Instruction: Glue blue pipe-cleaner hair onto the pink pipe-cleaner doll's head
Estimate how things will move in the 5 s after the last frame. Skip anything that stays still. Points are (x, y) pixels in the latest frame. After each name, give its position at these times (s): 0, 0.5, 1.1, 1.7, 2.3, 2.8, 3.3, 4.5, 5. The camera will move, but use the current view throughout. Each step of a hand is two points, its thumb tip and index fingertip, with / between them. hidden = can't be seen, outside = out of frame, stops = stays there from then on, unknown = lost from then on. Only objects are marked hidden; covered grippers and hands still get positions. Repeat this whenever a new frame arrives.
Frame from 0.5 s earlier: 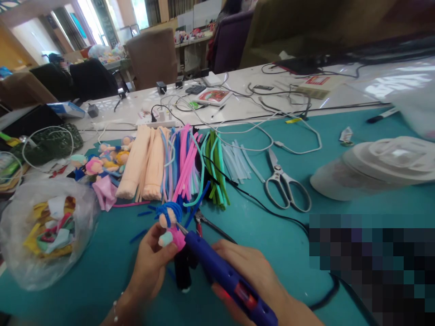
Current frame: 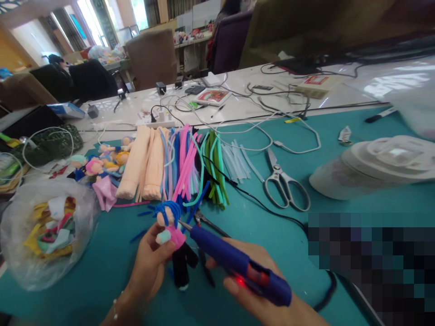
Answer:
pink pipe-cleaner doll with blue hair: (175, 238) (178, 240) (186, 245) (188, 252) (183, 253) (181, 254) (155, 228) (102, 249) (139, 271)
blue hot glue gun: (238, 264) (263, 252) (273, 245) (252, 244) (241, 243) (278, 216) (260, 202) (251, 204) (251, 204)
short blue pipe-cleaner piece: (172, 275) (172, 275) (172, 275) (172, 275) (172, 275) (172, 275) (172, 275) (172, 275) (179, 260)
left hand: (175, 237)/(169, 223) (179, 238)/(173, 224) (187, 244)/(184, 236) (189, 253)/(190, 241) (182, 254)/(188, 240) (179, 256)/(184, 246) (152, 231)/(150, 210) (78, 253)/(87, 232) (123, 269)/(124, 248)
right hand: (219, 278)/(213, 273) (254, 262)/(222, 264) (276, 251)/(246, 267) (249, 248)/(224, 262) (229, 242)/(213, 263) (266, 207)/(247, 216) (243, 203)/(245, 208) (191, 272)/(187, 283) (185, 259)/(184, 270)

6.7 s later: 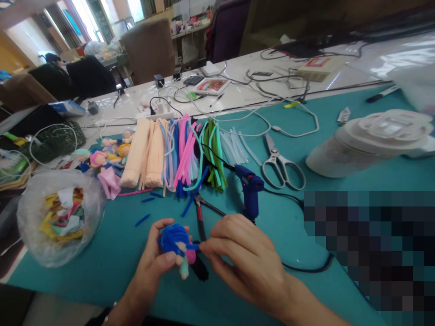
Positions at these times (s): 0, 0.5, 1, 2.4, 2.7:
pink pipe-cleaner doll with blue hair: (186, 254) (197, 243) stops
short blue pipe-cleaner piece: (192, 246) (203, 222) (198, 235) hidden hidden
left hand: (175, 247)/(171, 222) (186, 211)/(194, 213) (186, 227)/(192, 223) (190, 236)/(193, 227) (184, 228)/(195, 214)
right hand: (207, 241)/(202, 249) (222, 221)/(215, 227) (212, 231)/(206, 237) (210, 241)/(204, 247) (212, 231)/(205, 237)

